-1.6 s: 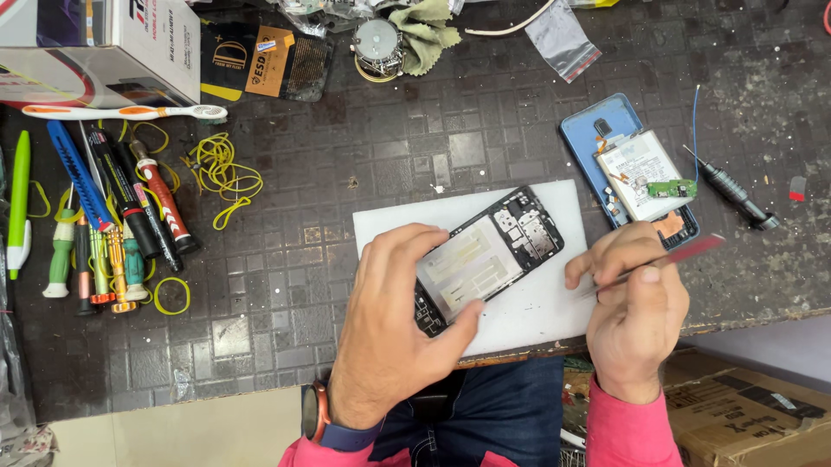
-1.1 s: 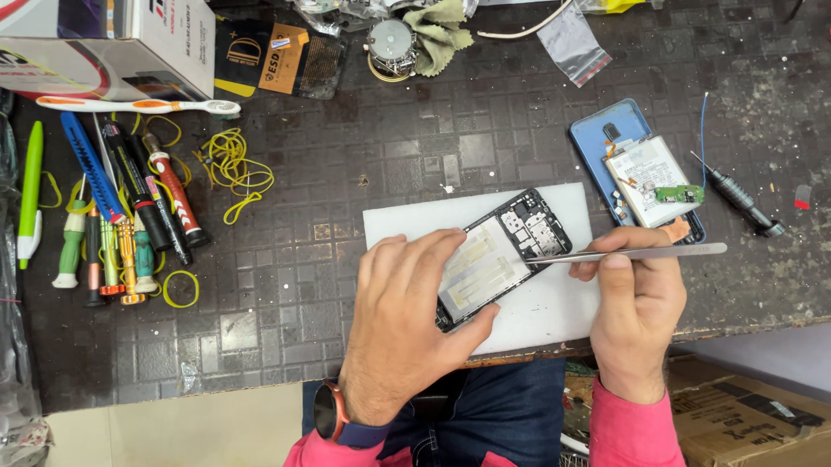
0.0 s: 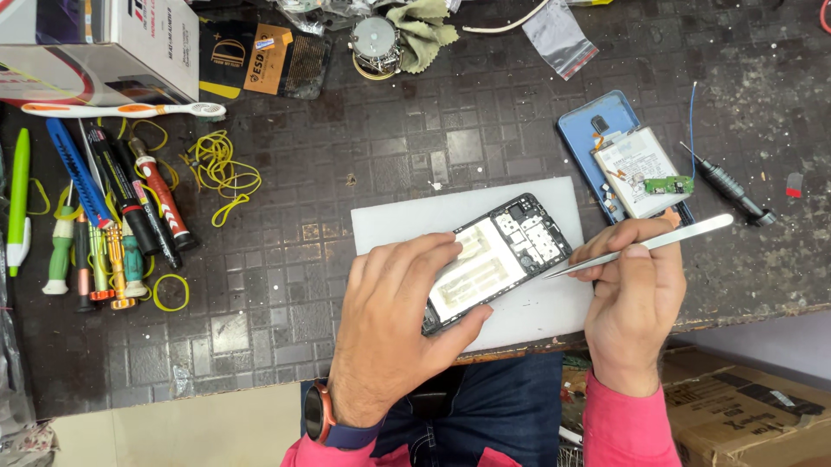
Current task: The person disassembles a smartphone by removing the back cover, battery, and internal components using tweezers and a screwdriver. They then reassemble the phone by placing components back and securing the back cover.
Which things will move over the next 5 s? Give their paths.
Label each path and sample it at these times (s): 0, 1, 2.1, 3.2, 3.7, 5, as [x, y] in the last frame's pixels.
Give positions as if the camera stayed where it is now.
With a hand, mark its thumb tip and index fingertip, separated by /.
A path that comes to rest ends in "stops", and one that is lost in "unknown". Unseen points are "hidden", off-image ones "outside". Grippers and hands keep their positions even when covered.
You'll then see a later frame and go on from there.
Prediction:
black smartphone screen and frame: [487, 266] [459, 265] [467, 273] stops
metal tweezers: [639, 246] [643, 246] [677, 253] [685, 271] [680, 263] [680, 232]
left hand: [479, 310]/[452, 248] [430, 270]/[410, 264] [441, 287]/[418, 281] [419, 272]/[423, 281] [422, 270]/[421, 278] [448, 288]/[420, 281]
right hand: [632, 243]/[614, 247] [635, 242]/[618, 248] [613, 250]/[643, 246] [607, 251]/[624, 253] [605, 247]/[617, 249] [624, 243]/[616, 244]

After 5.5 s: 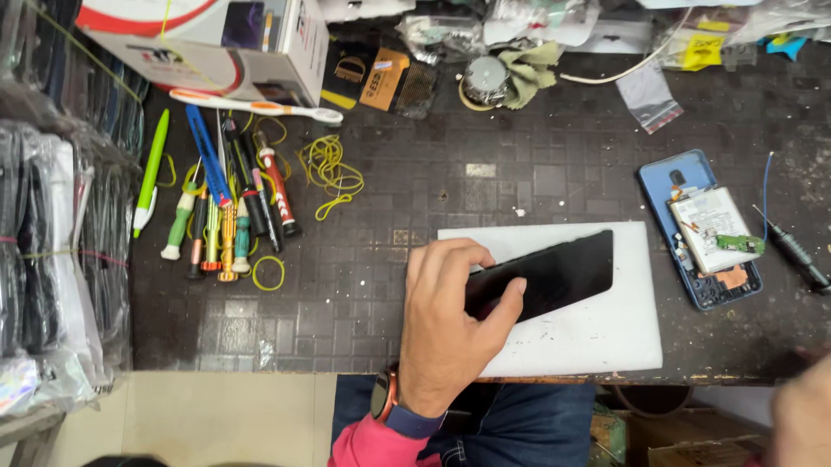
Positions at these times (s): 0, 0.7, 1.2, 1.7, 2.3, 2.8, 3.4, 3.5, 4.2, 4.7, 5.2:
blue utility knife: [208, 153] [208, 153] [208, 153] [208, 153] [194, 148] [128, 134] [571, 298] [610, 341] [655, 367] [646, 405] [676, 392]
left hand: [515, 285]/[486, 261] [538, 317]/[515, 253] [520, 317]/[526, 276] [349, 234]/[325, 225] [211, 187]/[192, 199] [115, 190]/[109, 194] [516, 363]/[504, 336] [569, 406]/[554, 374] [599, 439]/[618, 434] [615, 454]/[585, 457] [583, 414]/[562, 414]

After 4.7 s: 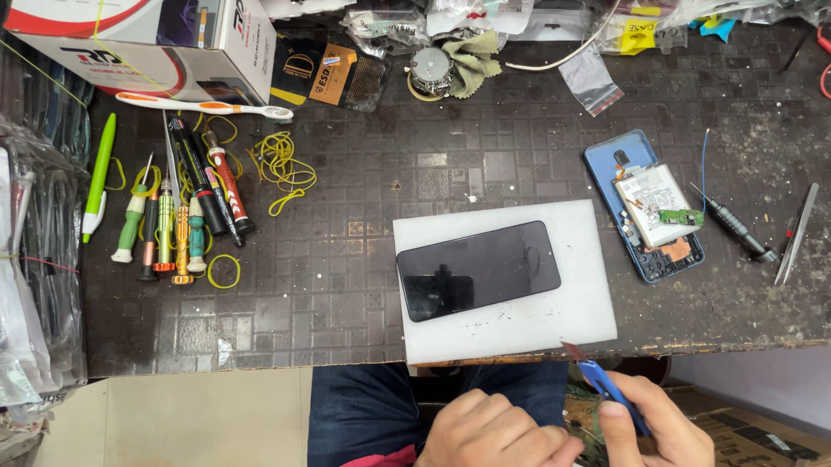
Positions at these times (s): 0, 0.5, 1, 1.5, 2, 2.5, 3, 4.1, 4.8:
blue utility knife: [610, 392] [638, 376] [607, 300] [603, 257] [601, 258] [600, 257] [594, 247] [590, 241] [578, 237]
left hand: [573, 440]/[545, 444] [538, 402]/[517, 402] [514, 332]/[502, 263] [506, 321]/[483, 232] [502, 292]/[512, 238] [502, 289]/[510, 236] [499, 290]/[509, 234] [502, 290]/[507, 235] [507, 288]/[528, 230]
right hand: [611, 400]/[608, 378] [625, 375]/[634, 355] [598, 308]/[601, 282] [591, 261]/[594, 244] [594, 263]/[592, 243] [593, 259]/[593, 250] [602, 263]/[597, 227] [610, 270]/[589, 229] [595, 267]/[576, 223]

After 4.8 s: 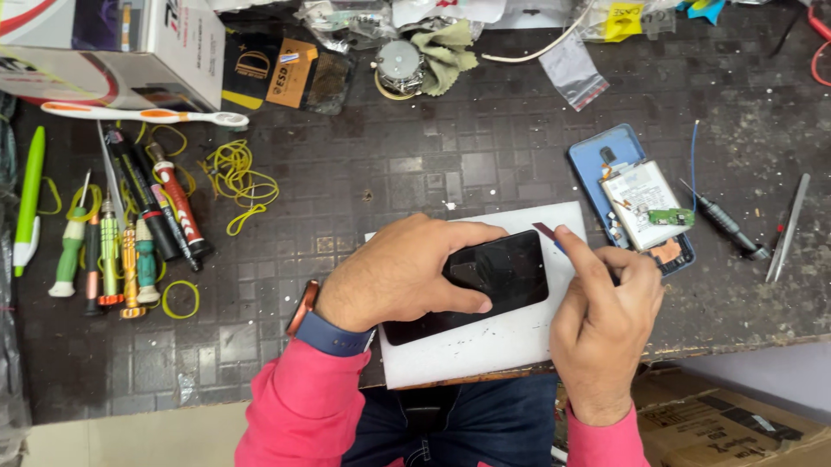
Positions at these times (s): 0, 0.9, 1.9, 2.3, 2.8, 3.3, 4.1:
blue utility knife: [566, 252] [571, 258] [570, 259] [568, 260] [567, 261] [568, 270] [569, 278]
left hand: [490, 310]/[512, 242] [488, 308]/[505, 242] [487, 308]/[504, 243] [489, 310]/[507, 244] [487, 311]/[506, 241] [490, 310]/[506, 242] [486, 314]/[494, 254]
right hand: [584, 277]/[564, 232] [588, 283]/[568, 241] [589, 287]/[566, 239] [587, 286]/[562, 239] [589, 287]/[561, 241] [584, 287]/[553, 243] [576, 287]/[553, 267]

